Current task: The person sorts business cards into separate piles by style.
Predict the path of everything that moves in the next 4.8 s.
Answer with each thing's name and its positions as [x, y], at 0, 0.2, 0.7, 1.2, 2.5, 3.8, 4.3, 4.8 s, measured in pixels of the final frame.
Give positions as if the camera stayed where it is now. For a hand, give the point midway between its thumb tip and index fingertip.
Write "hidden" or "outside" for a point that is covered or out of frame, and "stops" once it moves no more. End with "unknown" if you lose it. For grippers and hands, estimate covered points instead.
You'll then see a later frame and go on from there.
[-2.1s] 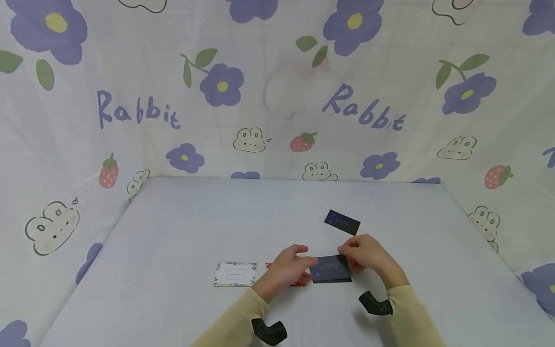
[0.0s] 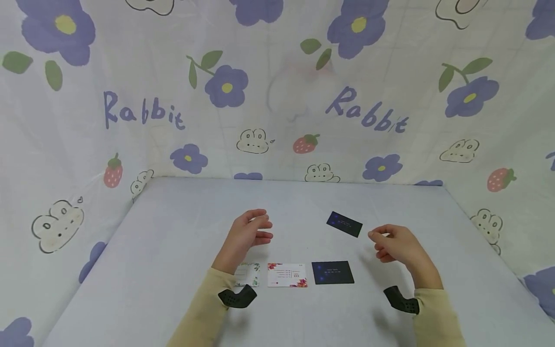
dark navy business card: [344, 225] [344, 225] [344, 225] [344, 225] [348, 225] [338, 260] [338, 267] [336, 268]
left hand: [272, 211] [273, 211] [275, 212] [295, 216] [344, 210] [320, 240] [317, 246] [316, 247]
right hand: [367, 229] [365, 229] [365, 230] [365, 227] [363, 215] [352, 244] [349, 249] [347, 252]

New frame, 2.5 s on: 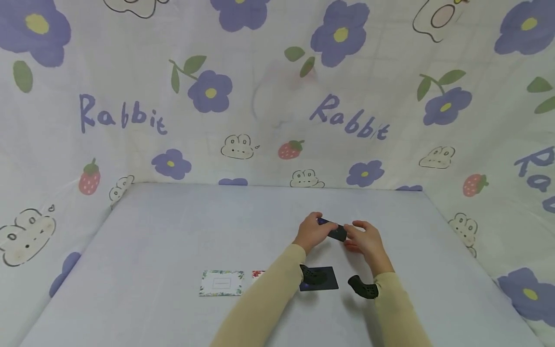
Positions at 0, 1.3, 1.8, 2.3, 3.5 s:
dark navy business card: [333, 229] [323, 265] [322, 272] [320, 273] [318, 278]
left hand: [328, 214] [305, 246] [302, 252] [301, 252] [302, 258]
right hand: [347, 220] [336, 248] [333, 253] [332, 257] [330, 257]

